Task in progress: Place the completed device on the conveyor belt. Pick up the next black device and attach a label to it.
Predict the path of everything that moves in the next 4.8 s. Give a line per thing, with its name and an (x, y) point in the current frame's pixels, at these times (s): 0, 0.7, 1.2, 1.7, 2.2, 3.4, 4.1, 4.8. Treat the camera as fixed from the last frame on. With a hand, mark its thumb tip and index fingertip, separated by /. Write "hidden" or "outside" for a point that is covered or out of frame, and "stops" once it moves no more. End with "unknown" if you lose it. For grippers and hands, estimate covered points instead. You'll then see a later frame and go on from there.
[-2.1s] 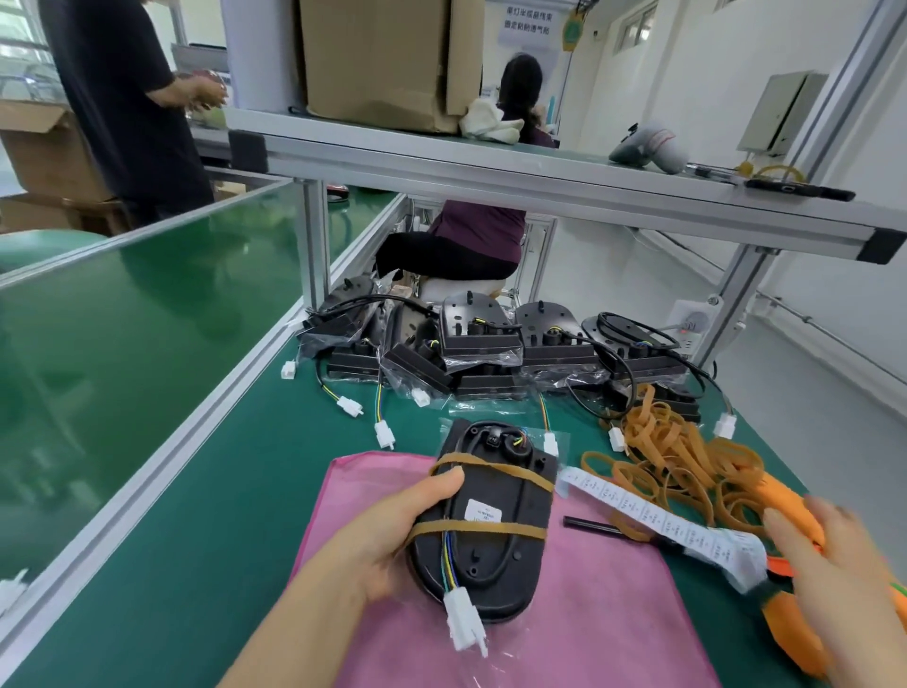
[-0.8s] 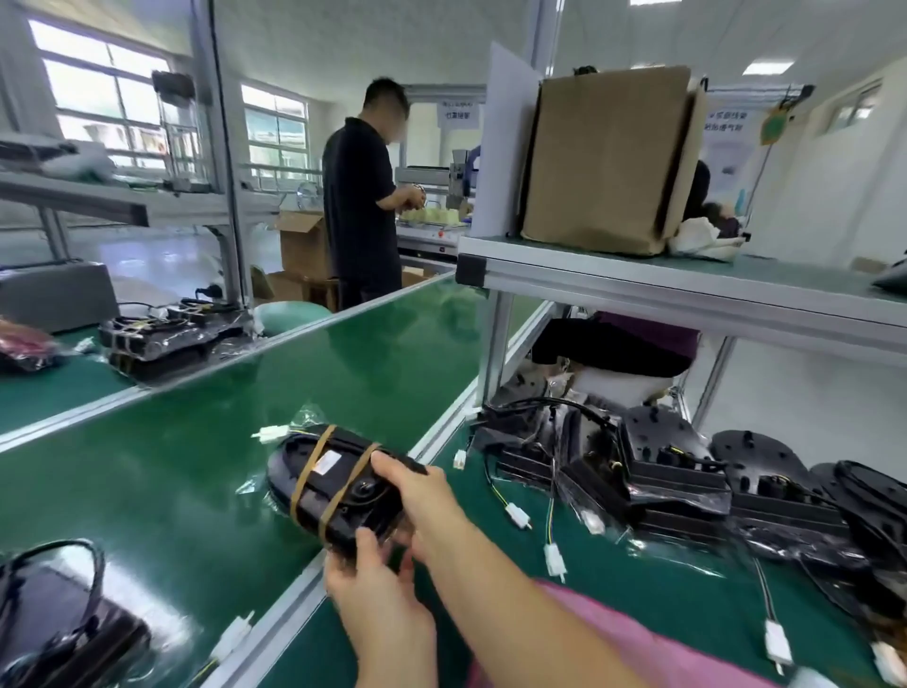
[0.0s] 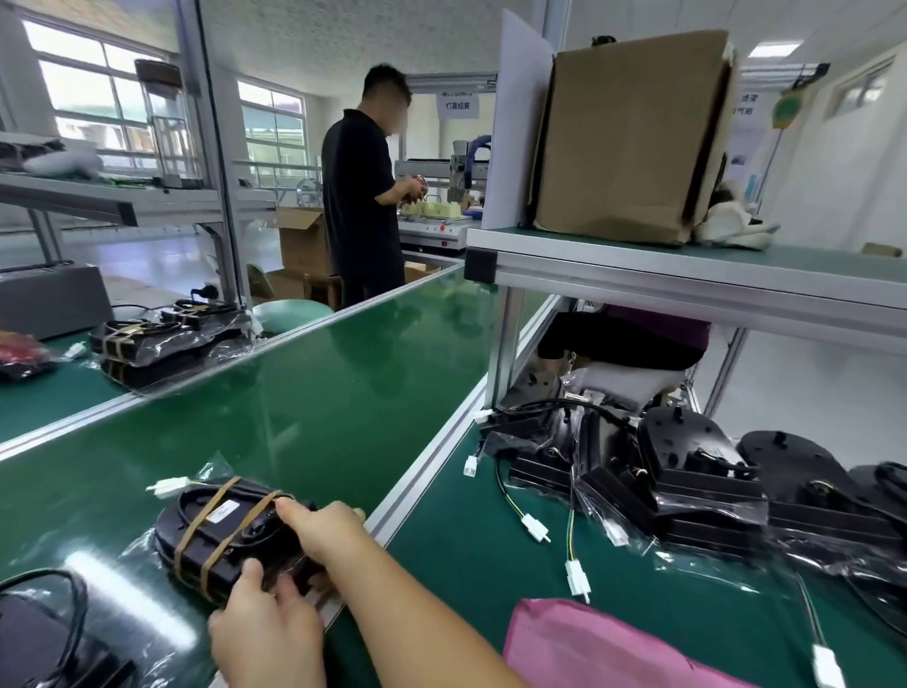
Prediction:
black device with cable and two rubber bands: (234, 533) (297, 547) stops
black device with cable: (697, 468) (697, 468) (693, 460) (694, 450) (788, 488) outside outside outside
left hand: (286, 576)/(254, 567) (431, 529)/(432, 516) (628, 578)/(632, 577) (675, 599)/(684, 604) (640, 533)/(694, 578) outside outside outside
right hand: (285, 493)/(324, 519) (474, 507)/(461, 520) (720, 522)/(727, 443) (728, 490)/(727, 434) (837, 558)/(848, 466) outside outside outside

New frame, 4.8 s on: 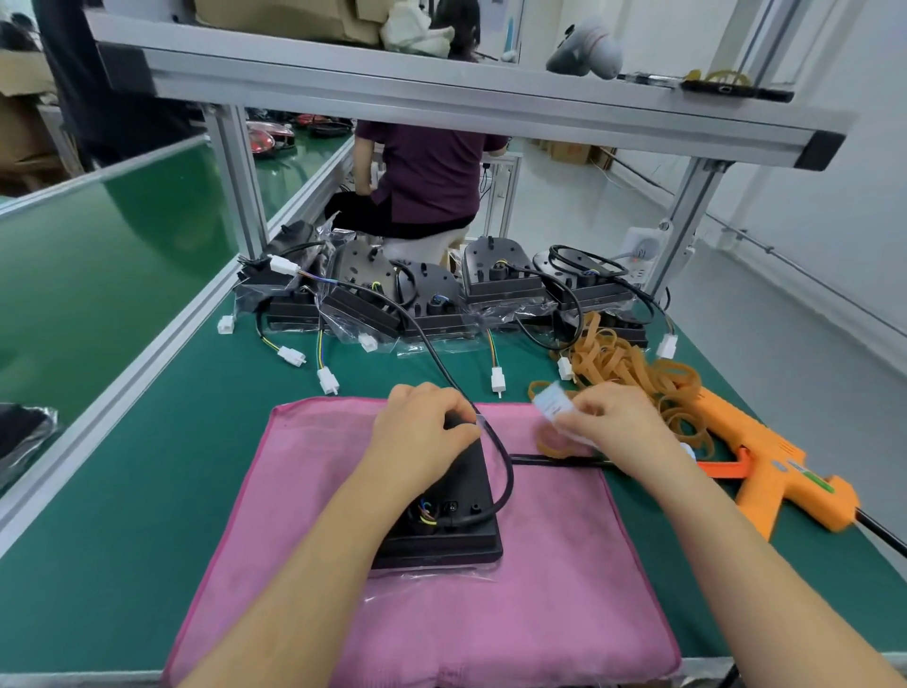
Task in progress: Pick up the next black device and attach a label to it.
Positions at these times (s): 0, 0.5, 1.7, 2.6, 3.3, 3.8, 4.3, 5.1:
strip of white labels: (564, 414) (588, 477) (562, 444) (600, 468) stops
small white label: hidden (567, 428) (513, 401) (458, 449) (436, 426) (434, 425) (435, 440) (433, 443)
left hand: (473, 422)/(476, 427) (566, 418)/(560, 413) (490, 398)/(489, 412) (452, 419)/(450, 429) (429, 420)/(433, 425) (427, 415)/(427, 425) (422, 430)/(418, 443) (427, 426)/(406, 417)
right hand: (554, 417)/(571, 432) (565, 451)/(543, 438) (573, 451)/(561, 447) (463, 447)/(469, 460) (455, 429)/(452, 430) (448, 427)/(454, 437) (450, 438)/(457, 451) (441, 436)/(458, 430)

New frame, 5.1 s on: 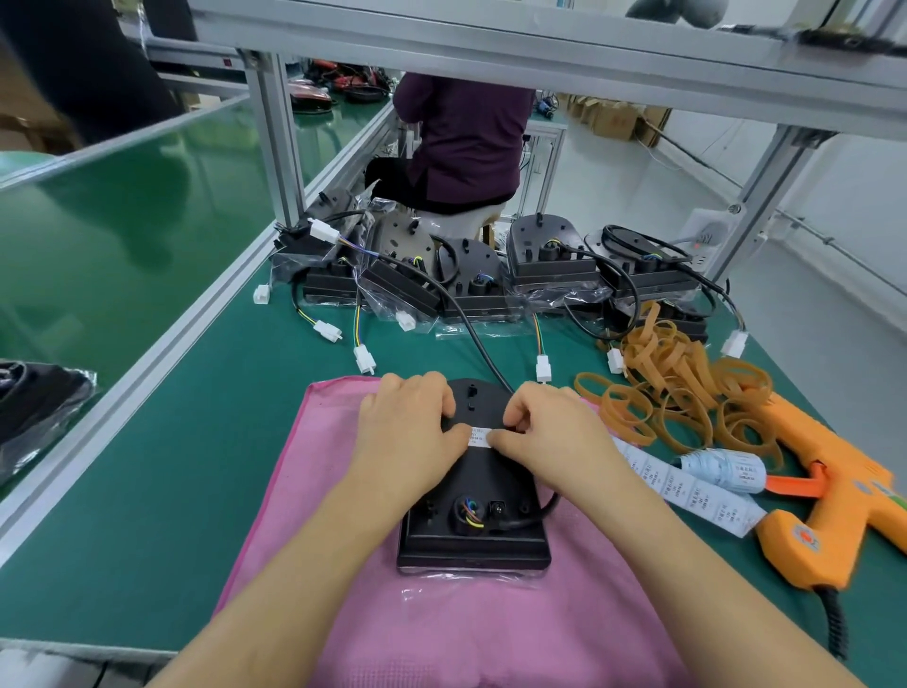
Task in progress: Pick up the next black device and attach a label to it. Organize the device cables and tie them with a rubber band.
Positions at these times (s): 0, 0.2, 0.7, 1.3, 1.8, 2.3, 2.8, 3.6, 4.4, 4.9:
black device with cable: (475, 478) (477, 478) (474, 473) (474, 470) (486, 445) (499, 455) (502, 437) (506, 414) (486, 390) (483, 385)
small white label: (479, 437) (476, 435) (478, 436) (478, 436) (503, 409) (509, 413) (519, 394) (527, 371) (502, 357) (488, 346)
left hand: (470, 416)/(449, 406) (487, 419)/(453, 409) (473, 460)/(419, 479) (467, 463)/(447, 468) (484, 438)/(444, 405) (456, 288)/(466, 255) (473, 338)/(447, 348) (514, 384)/(453, 337) (474, 371)/(487, 399) (468, 371)/(488, 392)
right hand: (485, 429)/(505, 424) (522, 430)/(526, 431) (532, 481)/(554, 512) (507, 459)/(512, 468) (520, 450)/(536, 425) (541, 434)/(502, 434) (541, 415)/(505, 409) (541, 384)/(512, 391) (476, 490)/(445, 475) (586, 456)/(545, 437)

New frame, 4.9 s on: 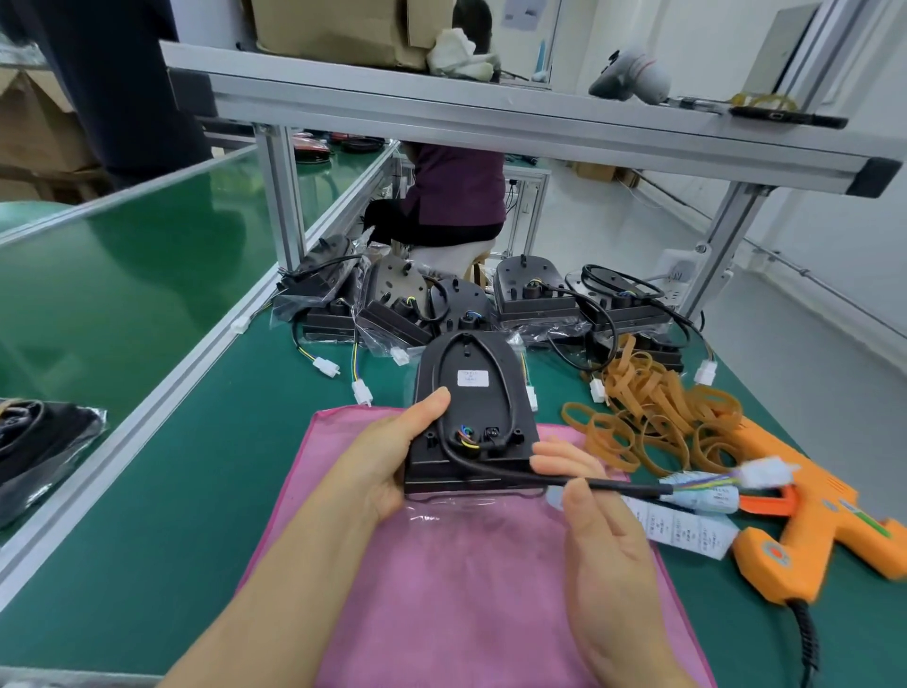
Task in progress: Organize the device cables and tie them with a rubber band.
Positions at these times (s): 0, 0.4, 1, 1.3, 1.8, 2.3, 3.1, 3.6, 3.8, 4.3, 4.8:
black device with cable: (472, 414) (481, 420) (486, 440) (486, 462) (488, 483) (459, 456) (469, 483) (466, 496) (473, 492) (481, 527) (497, 503)
small white label: (473, 377) (486, 384) (495, 405) (500, 422) (488, 429) (477, 435) (466, 449) (461, 460) (469, 456) (461, 493) (487, 461)
tan rubber band: hidden hidden hidden hidden hidden hidden (523, 305) (501, 374) (501, 384) (490, 389) (475, 371)
left hand: (456, 401)/(476, 420) (460, 409)/(477, 420) (465, 434)/(474, 432) (468, 446)/(474, 446) (591, 368)/(589, 379) (601, 422)/(604, 419) (503, 306)/(512, 301) (483, 384)/(489, 376) (482, 383)/(490, 388) (495, 353)/(479, 345) (454, 358)/(445, 360)
right hand: (561, 474)/(525, 459) (555, 434)/(541, 414) (534, 414)/(534, 374) (529, 425)/(492, 424) (505, 435)/(493, 433) (507, 461)/(530, 463) (482, 455)/(471, 434) (485, 454)/(473, 390) (493, 454)/(470, 416) (479, 477)/(470, 470) (513, 458)/(501, 450)

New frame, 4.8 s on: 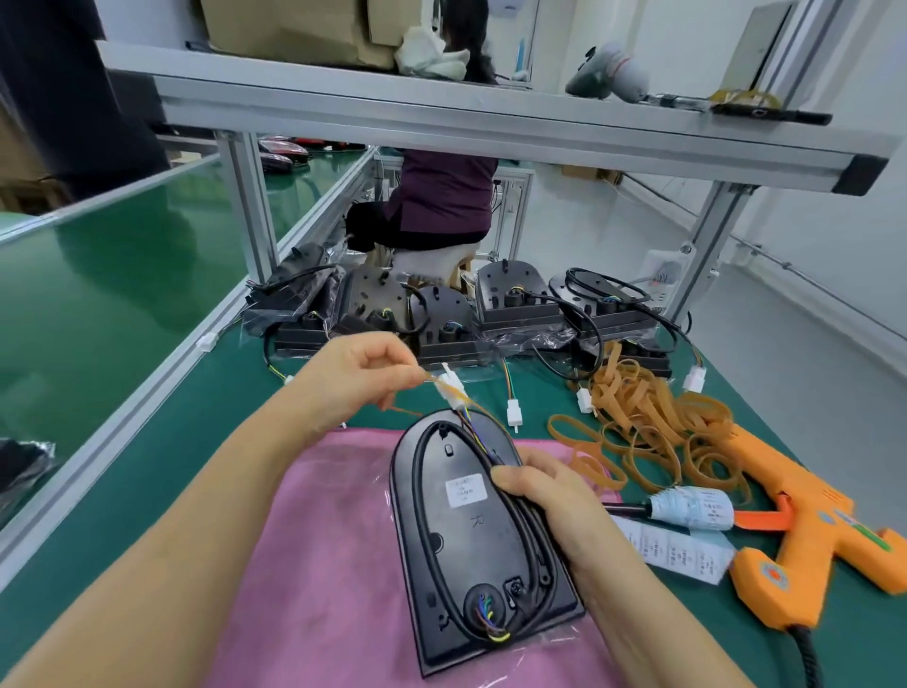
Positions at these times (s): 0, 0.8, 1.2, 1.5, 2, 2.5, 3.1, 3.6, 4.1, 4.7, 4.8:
black device with cable: (478, 536) (507, 497) (494, 525) (483, 533) (491, 511) (486, 517) (472, 509) (445, 485) (471, 487) (471, 498) (468, 498)
small white label: (466, 491) (504, 455) (487, 473) (485, 472) (480, 470) (473, 476) (456, 468) (432, 446) (493, 449) (505, 449) (503, 451)
tan rubber band: (451, 393) (490, 419) (502, 437) (511, 434) (497, 488) (501, 491) (487, 484) (460, 458) (463, 458) (467, 435) (464, 434)
left hand: (428, 378)/(418, 382) (431, 465)/(393, 480) (476, 462)/(453, 473) (514, 429)/(491, 447) (490, 482)/(458, 426) (461, 456)/(473, 457) (438, 448)/(456, 450) (423, 431)/(441, 439) (373, 388)/(435, 412) (425, 439)/(434, 446) (424, 436)/(424, 449)
right hand: (493, 488)/(481, 475) (524, 461)/(517, 438) (500, 461)/(505, 447) (481, 471)/(499, 449) (503, 472)/(523, 423) (517, 443)/(553, 413) (527, 439)/(526, 446) (524, 479)/(502, 452) (505, 463)/(477, 446) (499, 456)/(451, 462) (504, 456)/(446, 466)

